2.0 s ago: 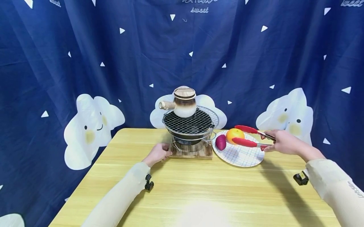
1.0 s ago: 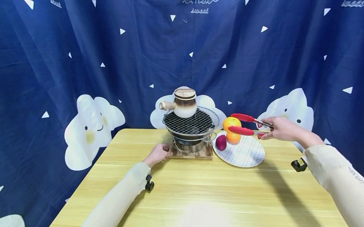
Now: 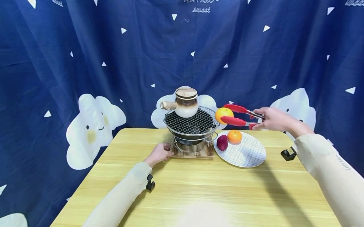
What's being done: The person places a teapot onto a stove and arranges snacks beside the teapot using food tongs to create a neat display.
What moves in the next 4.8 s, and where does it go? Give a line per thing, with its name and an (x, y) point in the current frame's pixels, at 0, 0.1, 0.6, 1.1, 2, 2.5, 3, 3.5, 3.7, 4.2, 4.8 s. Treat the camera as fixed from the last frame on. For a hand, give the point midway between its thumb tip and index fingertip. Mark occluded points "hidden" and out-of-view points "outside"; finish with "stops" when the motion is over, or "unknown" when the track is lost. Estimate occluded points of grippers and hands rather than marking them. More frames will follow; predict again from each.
red-tipped food tongs: (246, 118) (245, 117) (240, 113) (235, 111) (229, 110) (227, 109) (226, 110) (225, 110) (225, 110) (226, 110) (238, 114)
orange: (225, 115) (224, 115) (219, 111) (214, 109) (211, 110) (209, 110) stops
right hand: (252, 121) (251, 119) (245, 116) (240, 114) (234, 113) (231, 112) (231, 113) (230, 114) (230, 115) (231, 115) (242, 119)

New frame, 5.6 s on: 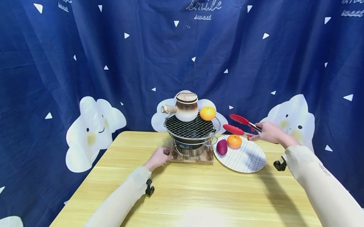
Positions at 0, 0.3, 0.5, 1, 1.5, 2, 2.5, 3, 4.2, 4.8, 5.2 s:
red-tipped food tongs: (247, 128) (249, 131) (250, 133) (253, 138) (253, 141) (253, 143) stops
right hand: (251, 133) (253, 138) (254, 140) (256, 147) (258, 147) (258, 149) (257, 150) (257, 150) stops

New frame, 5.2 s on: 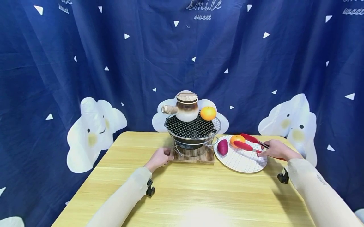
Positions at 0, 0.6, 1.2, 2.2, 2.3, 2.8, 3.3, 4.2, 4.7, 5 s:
red-tipped food tongs: (255, 145) (255, 146) (254, 146) (257, 146) (258, 145) (258, 143) (258, 139) (257, 133) (256, 129) (254, 127)
orange: (238, 141) (238, 142) (239, 142) (240, 141) (241, 141) (240, 139) (240, 136) (238, 129) (235, 126) (233, 124)
right hand: (261, 152) (261, 152) (259, 153) (261, 152) (261, 151) (263, 148) (262, 145) (263, 137) (261, 134) (259, 132)

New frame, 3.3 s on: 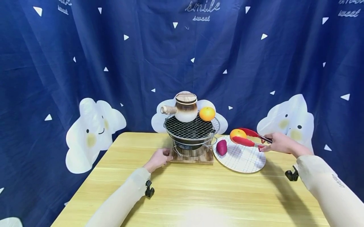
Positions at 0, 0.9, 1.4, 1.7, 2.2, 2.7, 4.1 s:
red-tipped food tongs: (257, 139) (256, 133) (254, 129) (253, 127) (247, 124) (240, 122) (226, 122)
orange: (238, 136) (236, 129) (234, 126) (232, 124) (227, 121) (220, 120) (207, 122)
right hand: (261, 145) (262, 137) (260, 134) (258, 132) (253, 126) (246, 124) (232, 124)

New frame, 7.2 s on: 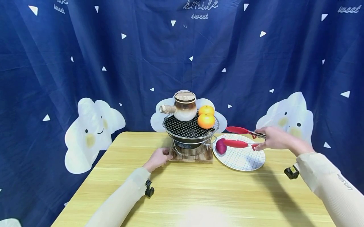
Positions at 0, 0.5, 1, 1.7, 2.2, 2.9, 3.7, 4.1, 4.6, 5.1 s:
red-tipped food tongs: (249, 138) (249, 142) (249, 143) (245, 142) (238, 143) (239, 144) (241, 145) (240, 146) (239, 148) (237, 148)
right hand: (254, 141) (255, 144) (254, 143) (249, 142) (243, 143) (243, 146) (247, 149) (247, 155) (245, 156) (243, 157)

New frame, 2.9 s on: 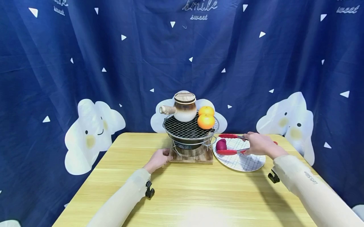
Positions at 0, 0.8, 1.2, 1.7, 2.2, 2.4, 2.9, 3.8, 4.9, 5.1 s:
red-tipped food tongs: (239, 144) (241, 145) (240, 147) (239, 148) (237, 149) (237, 149) (238, 148) (244, 149) (254, 147) (255, 145)
purple sweet potato: (221, 146) (222, 146) (223, 146) (222, 145) (221, 145) (221, 145) (222, 145) (227, 145) (232, 142) (233, 140)
right hand: (243, 146) (247, 149) (247, 155) (245, 157) (243, 158) (243, 158) (243, 157) (251, 159) (261, 155) (262, 153)

